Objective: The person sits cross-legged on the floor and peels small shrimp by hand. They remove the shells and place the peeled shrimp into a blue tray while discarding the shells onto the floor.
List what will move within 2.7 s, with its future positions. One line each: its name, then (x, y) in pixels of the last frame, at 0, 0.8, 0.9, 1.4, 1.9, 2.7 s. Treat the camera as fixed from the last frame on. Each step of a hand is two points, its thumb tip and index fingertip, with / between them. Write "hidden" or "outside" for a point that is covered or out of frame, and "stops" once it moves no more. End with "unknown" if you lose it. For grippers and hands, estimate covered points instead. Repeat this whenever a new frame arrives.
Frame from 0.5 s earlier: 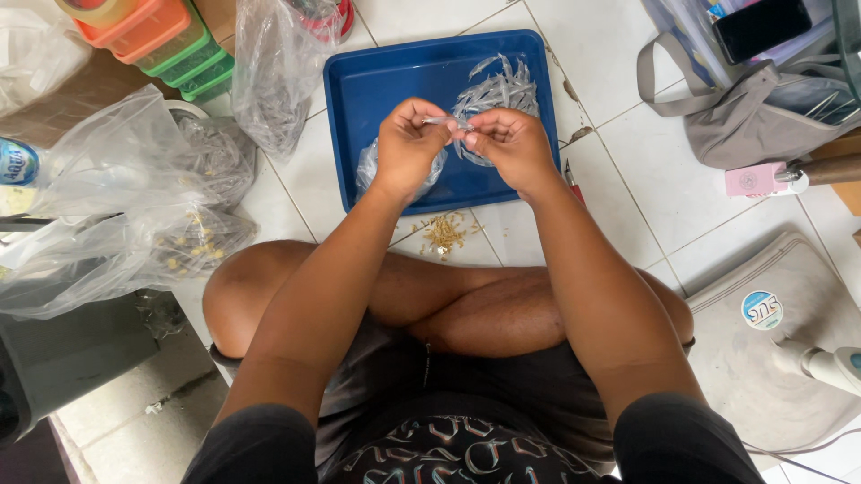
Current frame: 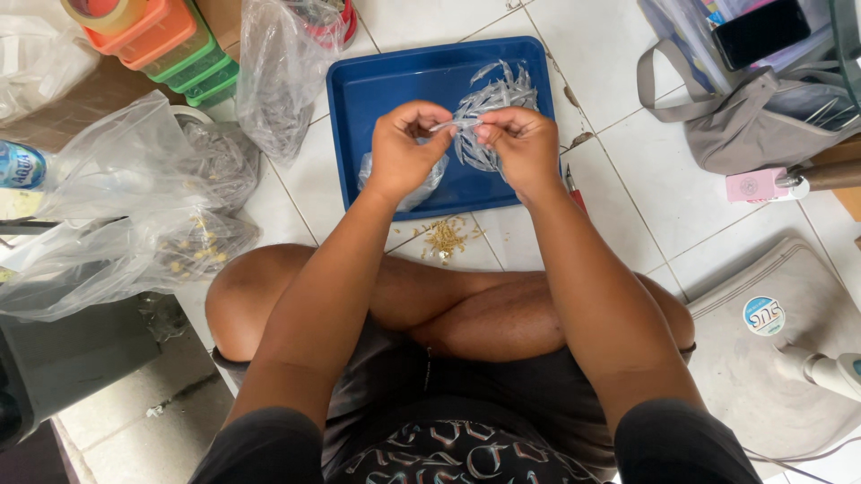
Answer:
small translucent gray shrimp: (460, 122) (467, 111) (466, 109) (464, 110) (502, 107) hidden
left hand: (452, 129)/(449, 113) (446, 117)/(434, 97) (444, 116)/(432, 96) (443, 114)/(430, 99) (407, 137)/(413, 136) (418, 152)/(413, 149)
right hand: (476, 125)/(480, 116) (494, 116)/(494, 106) (491, 116)/(493, 108) (491, 118)/(491, 110) (513, 110)/(515, 101) (524, 164)/(532, 160)

